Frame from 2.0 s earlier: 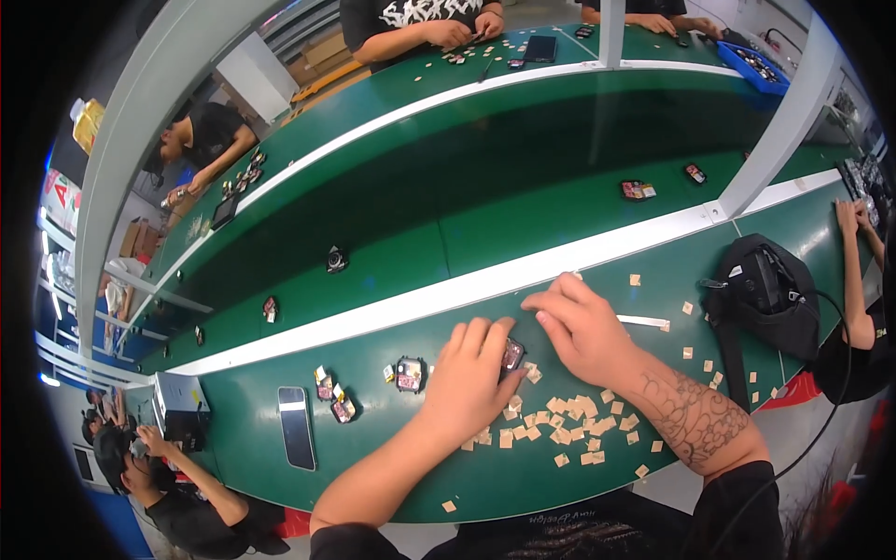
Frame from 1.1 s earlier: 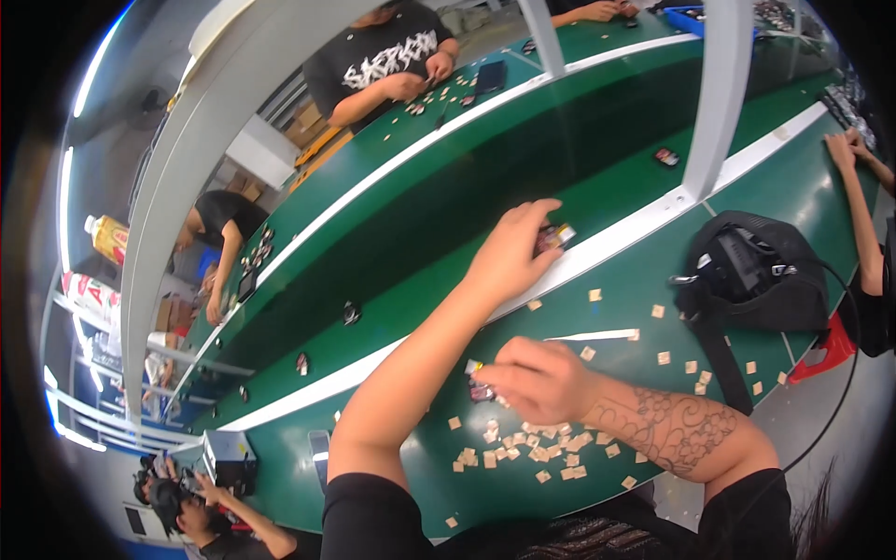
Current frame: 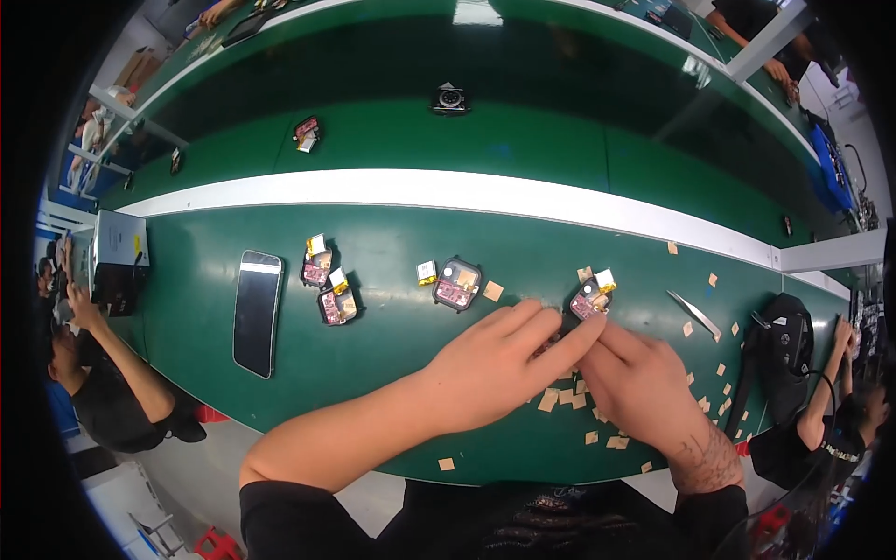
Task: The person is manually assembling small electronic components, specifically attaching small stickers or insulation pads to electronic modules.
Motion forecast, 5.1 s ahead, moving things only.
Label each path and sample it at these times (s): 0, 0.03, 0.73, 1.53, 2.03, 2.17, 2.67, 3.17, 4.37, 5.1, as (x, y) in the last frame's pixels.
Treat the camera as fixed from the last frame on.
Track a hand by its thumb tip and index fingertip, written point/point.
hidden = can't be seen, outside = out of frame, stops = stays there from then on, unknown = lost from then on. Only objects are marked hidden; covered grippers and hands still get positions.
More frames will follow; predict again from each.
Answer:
dark metal tweezers: hidden hidden (600, 325) (604, 350) (601, 350) (601, 351) (598, 351) (602, 355) (598, 342) (600, 349)
left hand: (546, 370)/(600, 313) (547, 370)/(601, 312) (534, 369)/(578, 313) (532, 371)/(547, 355) (532, 373)/(550, 355) (530, 373)/(550, 351) (539, 374)/(554, 351) (542, 376)/(558, 353) (529, 373)/(541, 358) (542, 356)/(551, 326)
right hand: (592, 368)/(580, 350) (591, 366)/(580, 349) (583, 386)/(583, 360) (585, 355)/(574, 335) (583, 365)/(568, 338) (582, 365)/(567, 336) (577, 359)/(570, 336) (578, 358)/(565, 341) (582, 333)/(581, 318) (565, 354)/(567, 322)

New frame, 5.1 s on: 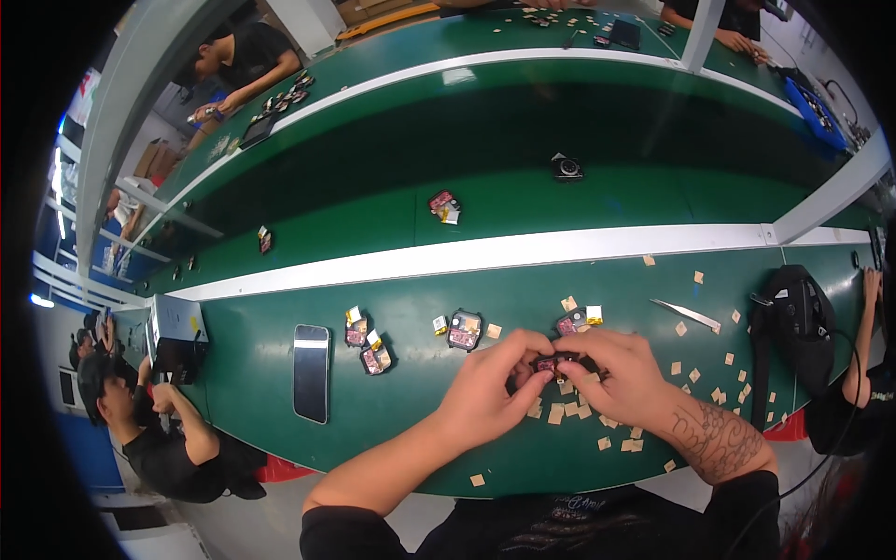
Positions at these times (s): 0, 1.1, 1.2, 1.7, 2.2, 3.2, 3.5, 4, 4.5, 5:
black watch module with pink board and battery: (547, 365) hidden hidden (586, 189) stops
black watch module with round dial: (566, 167) hidden hidden (604, 394) (569, 346) (542, 361) (545, 364) (585, 371) hidden hidden
dark metal tweezers: (588, 364) hidden hidden hidden (576, 332) (584, 364) (603, 349) hidden hidden hidden
left hand: (543, 379)/(544, 352) (584, 183)/(600, 158) (590, 203)/(608, 178) (565, 413)/(567, 400) (552, 367)/(560, 336) (557, 386)/(563, 343) (558, 391)/(562, 348) (536, 389)/(538, 372) (523, 378)/(534, 361) (520, 376)/(533, 357)
right hand: (559, 373)/(554, 346) (551, 376)/(555, 368) (557, 374)/(556, 365) (616, 325)/(595, 291) (592, 340)/(573, 323) (597, 367)/(586, 358) (597, 364)/(591, 348) (562, 370)/(555, 357) (544, 355)/(540, 344) (543, 357)/(540, 348)

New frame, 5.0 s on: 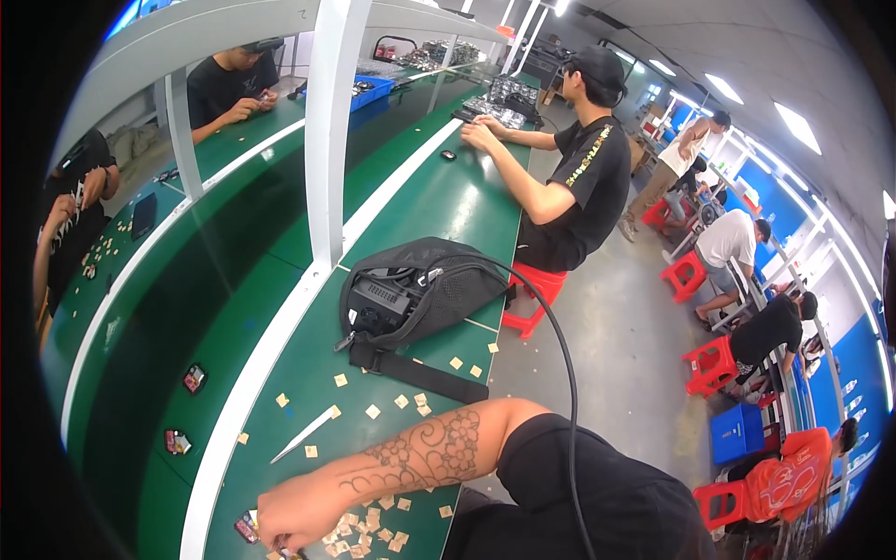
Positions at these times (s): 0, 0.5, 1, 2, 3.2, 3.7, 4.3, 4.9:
black watch module with pink board and battery: (176, 442) (176, 442) (176, 442) (176, 442) (176, 442) (176, 442) (176, 442) (222, 408)
dark metal tweezers: hidden hidden (321, 544) (308, 527) (304, 529) (289, 540) hidden hidden
left hand: outside outside/(287, 555) outside/(304, 557) outside/(294, 559) outside/(287, 558) outside/(274, 555) (187, 408)/(172, 392) (233, 422)/(204, 379)
right hand: (296, 551)/(289, 548) (300, 553)/(296, 548) (333, 544)/(307, 548) (314, 544)/(298, 540) (300, 548)/(285, 539) (286, 554)/(269, 542) (276, 546)/(272, 541) (276, 551)/(260, 549)

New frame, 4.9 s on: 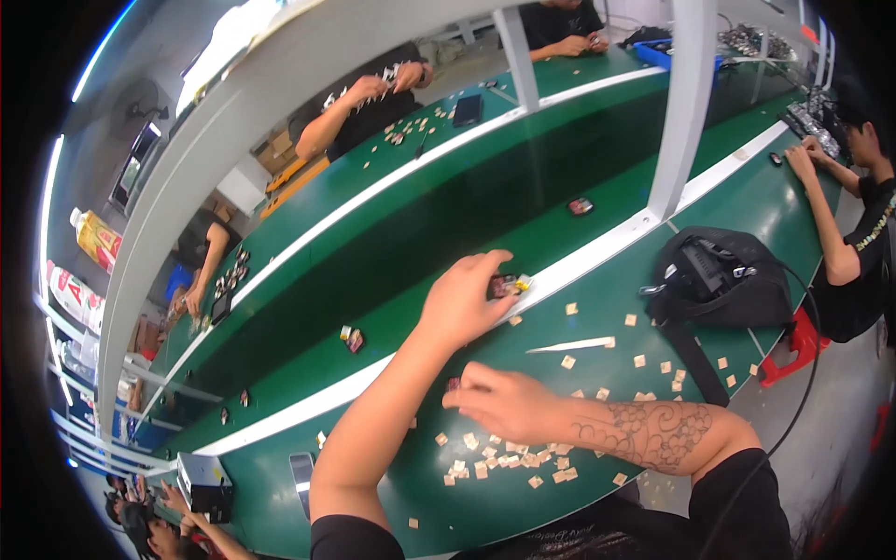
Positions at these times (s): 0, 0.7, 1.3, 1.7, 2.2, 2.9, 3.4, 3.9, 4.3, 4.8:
black watch module with pink board and battery: (505, 287) (491, 447) (493, 449) (495, 450) (498, 451) (490, 450) (492, 451) (498, 457) stops
dark metal tweezers: hidden (481, 408) (487, 417) (491, 424) (496, 431) (498, 440) (495, 451) (499, 442) stops
left hand: (508, 303)/(503, 258) (484, 470)/(477, 444) (487, 470)/(475, 438) (480, 467)/(473, 435) (481, 474)/(468, 436) (468, 473)/(470, 462) (472, 473)/(470, 462) (477, 472)/(465, 455) stops
right hand: (462, 416)/(451, 407) (495, 408)/(466, 405) (515, 447)/(499, 439) (512, 449)/(496, 442) (493, 446)/(482, 431) (504, 450)/(482, 440) (499, 458)/(472, 445) (491, 456)/(478, 444) (490, 450)/(473, 442) (484, 453)/(477, 446)

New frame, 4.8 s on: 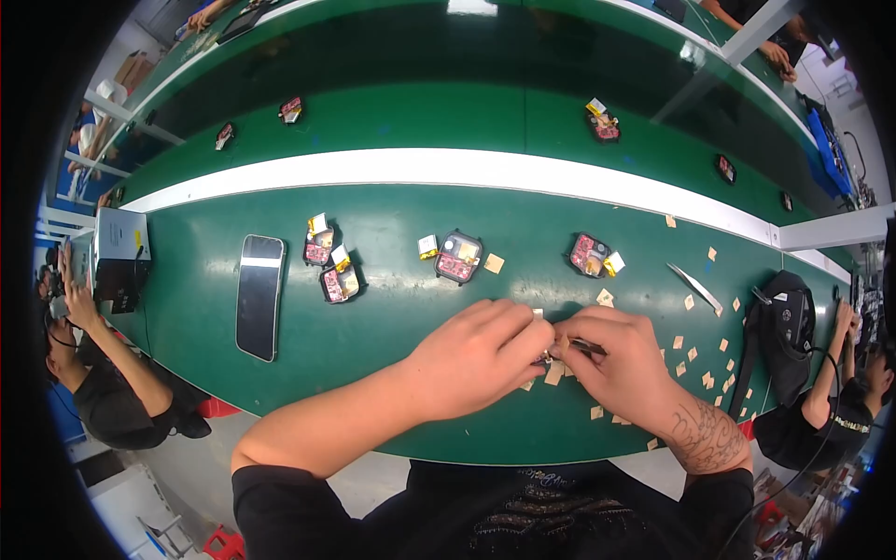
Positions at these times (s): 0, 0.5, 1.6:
dark metal tweezers: (587, 346) (597, 326) hidden
left hand: (537, 371)/(538, 340) (530, 372)/(545, 349) (610, 129)/(613, 87)
right hand: (558, 349)/(554, 336) (569, 327)/(570, 313) (593, 281)/(583, 275)

